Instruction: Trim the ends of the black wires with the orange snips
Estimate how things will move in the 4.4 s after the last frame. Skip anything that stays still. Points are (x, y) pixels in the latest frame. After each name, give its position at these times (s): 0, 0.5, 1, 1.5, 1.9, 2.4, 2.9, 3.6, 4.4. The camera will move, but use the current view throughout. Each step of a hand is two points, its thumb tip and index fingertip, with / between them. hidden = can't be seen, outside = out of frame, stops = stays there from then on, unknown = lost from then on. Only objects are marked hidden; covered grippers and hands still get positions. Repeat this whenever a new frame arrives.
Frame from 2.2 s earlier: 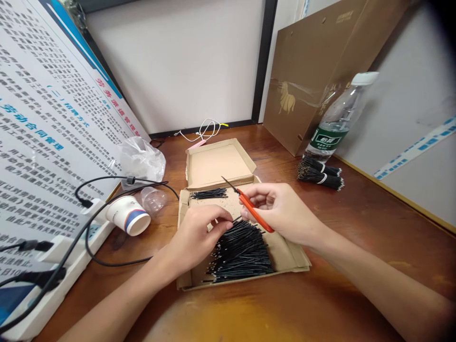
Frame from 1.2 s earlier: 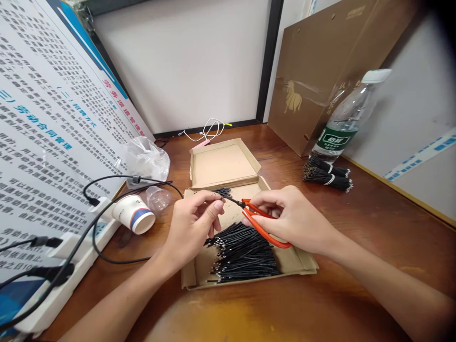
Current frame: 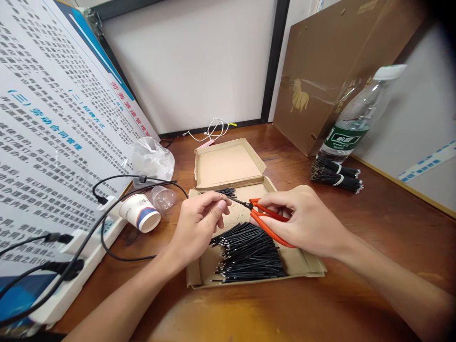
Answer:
right hand: (255, 215)/(258, 221) (258, 212)/(257, 219) (257, 214)/(262, 226) (257, 216)/(259, 224) (258, 215)/(262, 224) (259, 215)/(266, 227) (258, 214)/(268, 227) (260, 216)/(264, 226) (260, 215)/(262, 224)

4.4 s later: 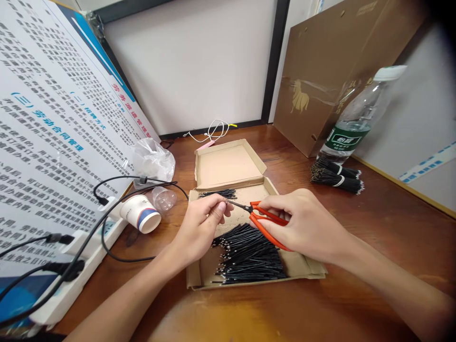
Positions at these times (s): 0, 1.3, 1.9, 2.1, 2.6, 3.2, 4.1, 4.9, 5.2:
orange-handled snips: (259, 215) (258, 215) (258, 213) (258, 214) (261, 208) (260, 208) (260, 208) (257, 202) (251, 214)
left hand: (228, 202)/(233, 216) (225, 201)/(229, 215) (225, 201)/(230, 215) (225, 202)/(231, 215) (225, 208)/(219, 213) (221, 212)/(227, 215) (233, 232)/(233, 237) (239, 228)/(240, 232) (243, 232)/(243, 235)
right hand: (261, 216)/(263, 225) (258, 218)/(262, 226) (259, 215)/(265, 226) (259, 215)/(266, 227) (261, 208)/(267, 220) (260, 208)/(262, 217) (259, 209)/(263, 218) (256, 211)/(248, 206) (253, 219)/(247, 220)

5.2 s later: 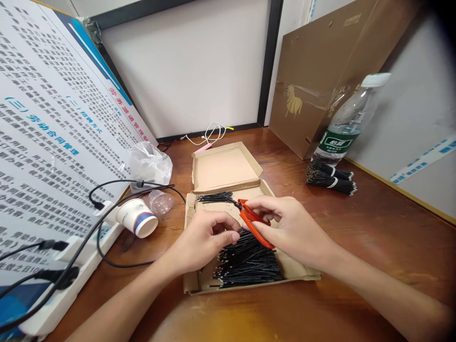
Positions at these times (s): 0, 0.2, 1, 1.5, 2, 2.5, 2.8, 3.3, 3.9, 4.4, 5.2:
orange-handled snips: (248, 217) (252, 213) (255, 214) stops
short black wire: (239, 230) (222, 238) (219, 213) (221, 211) stops
left hand: (240, 235)/(240, 238) (236, 227)/(234, 231) (224, 207)/(230, 211) (226, 208)/(231, 211) (226, 209)/(231, 212) stops
right hand: (250, 222)/(243, 223) (246, 219)/(244, 221) (254, 218)/(255, 226) (256, 215)/(258, 226) (255, 218)/(257, 227) (255, 216)/(260, 228) (255, 218)/(261, 230) (256, 218)/(255, 224) (256, 218)/(255, 224) (256, 217)/(258, 226) (253, 220)/(255, 227)

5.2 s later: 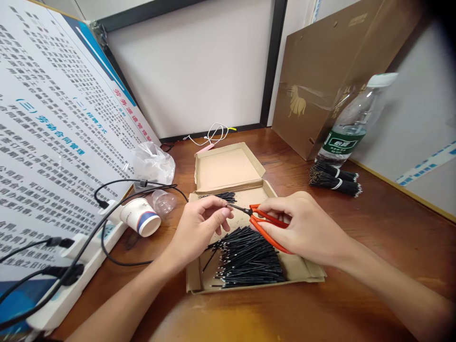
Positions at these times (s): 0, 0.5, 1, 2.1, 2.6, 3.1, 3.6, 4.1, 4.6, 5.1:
orange-handled snips: (259, 217) (259, 217) (258, 217) (246, 223) (255, 203) (257, 197) stops
short black wire: (226, 208) (226, 209) (226, 209) (237, 231) (236, 213) (231, 214) (233, 208) (227, 202) hidden hidden
left hand: (230, 210)/(232, 215) (230, 211)/(232, 215) (232, 210)/(232, 215) (241, 229)/(237, 235) (228, 211)/(228, 208) (221, 222)/(223, 229) (222, 221)/(232, 214) (223, 221)/(226, 211) (227, 229)/(225, 235) (223, 232)/(224, 238)
right hand: (256, 221)/(258, 228) (258, 219)/(259, 228) (259, 219)/(266, 232) (240, 230)/(236, 226) (245, 210)/(245, 204) (252, 205)/(250, 201) (252, 204)/(248, 200) (253, 203)/(248, 200) (254, 201)/(251, 198) (254, 203)/(250, 197)

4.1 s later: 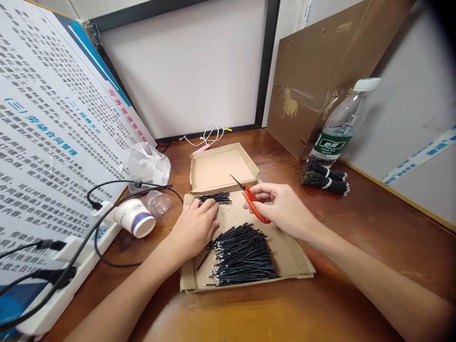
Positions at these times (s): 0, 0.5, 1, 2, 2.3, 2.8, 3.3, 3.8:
orange-handled snips: (251, 199) (252, 197) (252, 198) (247, 208) (249, 215) (245, 221) (250, 217) (251, 218)
short black wire: hidden hidden (225, 234) (232, 227) (230, 234) (235, 226) (219, 220) (216, 213)
left hand: (218, 221)/(221, 211) (221, 229)/(220, 235) (218, 232)/(219, 238) (223, 232)/(227, 237) (222, 239)/(231, 237) (237, 228)/(234, 234) (229, 215)/(226, 212) (223, 208)/(223, 211)
right hand: (246, 203)/(242, 200) (248, 201)/(245, 199) (247, 203)/(243, 197) (241, 216)/(237, 207) (245, 221)/(239, 215) (239, 227)/(234, 221) (248, 223)/(248, 225) (248, 225)/(251, 225)

